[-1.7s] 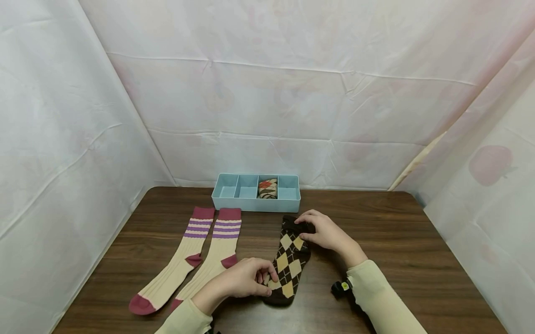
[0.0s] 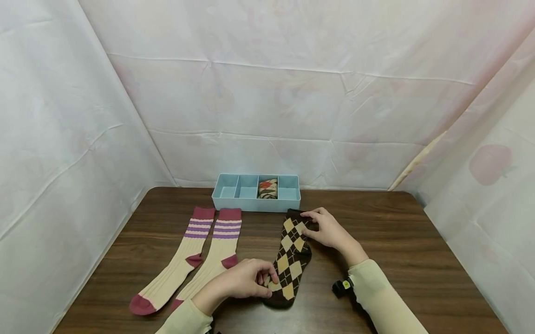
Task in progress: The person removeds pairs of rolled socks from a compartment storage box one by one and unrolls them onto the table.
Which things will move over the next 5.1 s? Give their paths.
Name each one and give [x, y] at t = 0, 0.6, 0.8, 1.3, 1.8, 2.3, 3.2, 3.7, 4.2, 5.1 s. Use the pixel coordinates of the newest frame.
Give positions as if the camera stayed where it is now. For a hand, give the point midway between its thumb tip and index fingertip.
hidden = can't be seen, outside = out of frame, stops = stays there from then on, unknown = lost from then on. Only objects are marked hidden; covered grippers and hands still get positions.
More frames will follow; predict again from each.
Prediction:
brown argyle sock: [290, 260] [290, 262] [290, 262] [290, 263] [290, 263] [284, 255] [253, 260] stops
left hand: [272, 293] [272, 299] [273, 300] [273, 302] [275, 302] [266, 293] [233, 292] [232, 296] [233, 296] [232, 267]
right hand: [301, 224] [299, 226] [298, 226] [298, 227] [297, 228] [293, 215] [262, 223] [264, 227] [265, 226] [268, 223]

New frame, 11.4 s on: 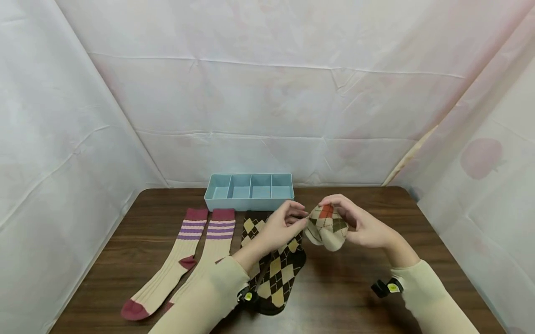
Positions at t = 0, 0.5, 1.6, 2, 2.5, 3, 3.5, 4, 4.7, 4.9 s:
beige and orange argyle sock: [327, 226] [336, 238] [337, 257] stops
left hand: [305, 216] [319, 237] [323, 263] [325, 267] [327, 269] [329, 272] stops
right hand: [333, 218] [342, 233] [348, 252] [342, 253] [338, 246] [341, 240] [343, 243] [343, 246] [344, 253] [343, 253]

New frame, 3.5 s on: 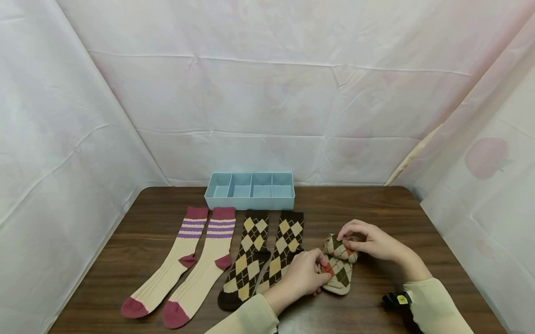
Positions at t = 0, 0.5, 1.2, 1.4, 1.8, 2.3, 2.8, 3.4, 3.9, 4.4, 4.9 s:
right hand: [343, 243] [343, 246] [344, 254] [344, 253] [346, 241] [349, 229] [349, 234] [349, 240] [350, 240] [350, 230] [351, 219]

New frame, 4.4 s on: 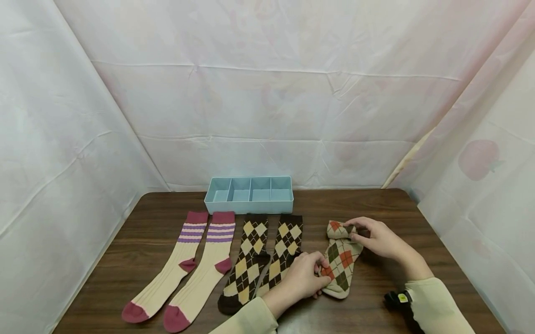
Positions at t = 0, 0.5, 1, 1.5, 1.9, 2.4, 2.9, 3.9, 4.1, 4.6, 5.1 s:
right hand: [348, 232] [349, 221] [345, 216] [347, 218] [349, 219] [348, 220] [348, 221] [348, 218] [348, 218] [347, 216] [348, 209]

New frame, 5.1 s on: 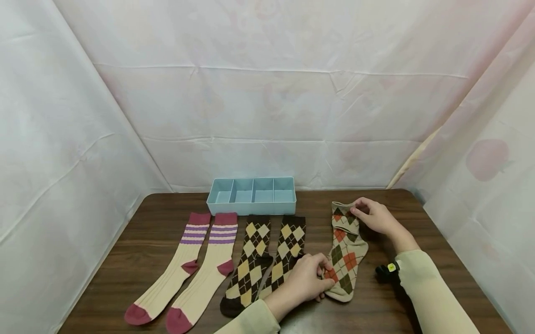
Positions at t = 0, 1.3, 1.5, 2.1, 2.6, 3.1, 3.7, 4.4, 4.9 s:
beige and orange argyle sock: [346, 253] [346, 252] [346, 251] [346, 251] [350, 254] [362, 267] [364, 268] [364, 266] [331, 249]
left hand: [332, 281] [332, 281] [332, 281] [332, 280] [338, 288] [353, 307] [353, 310] [361, 309] [321, 291]
right hand: [352, 211] [353, 211] [352, 205] [347, 205] [349, 213] [357, 220] [361, 222] [363, 217] [341, 205]

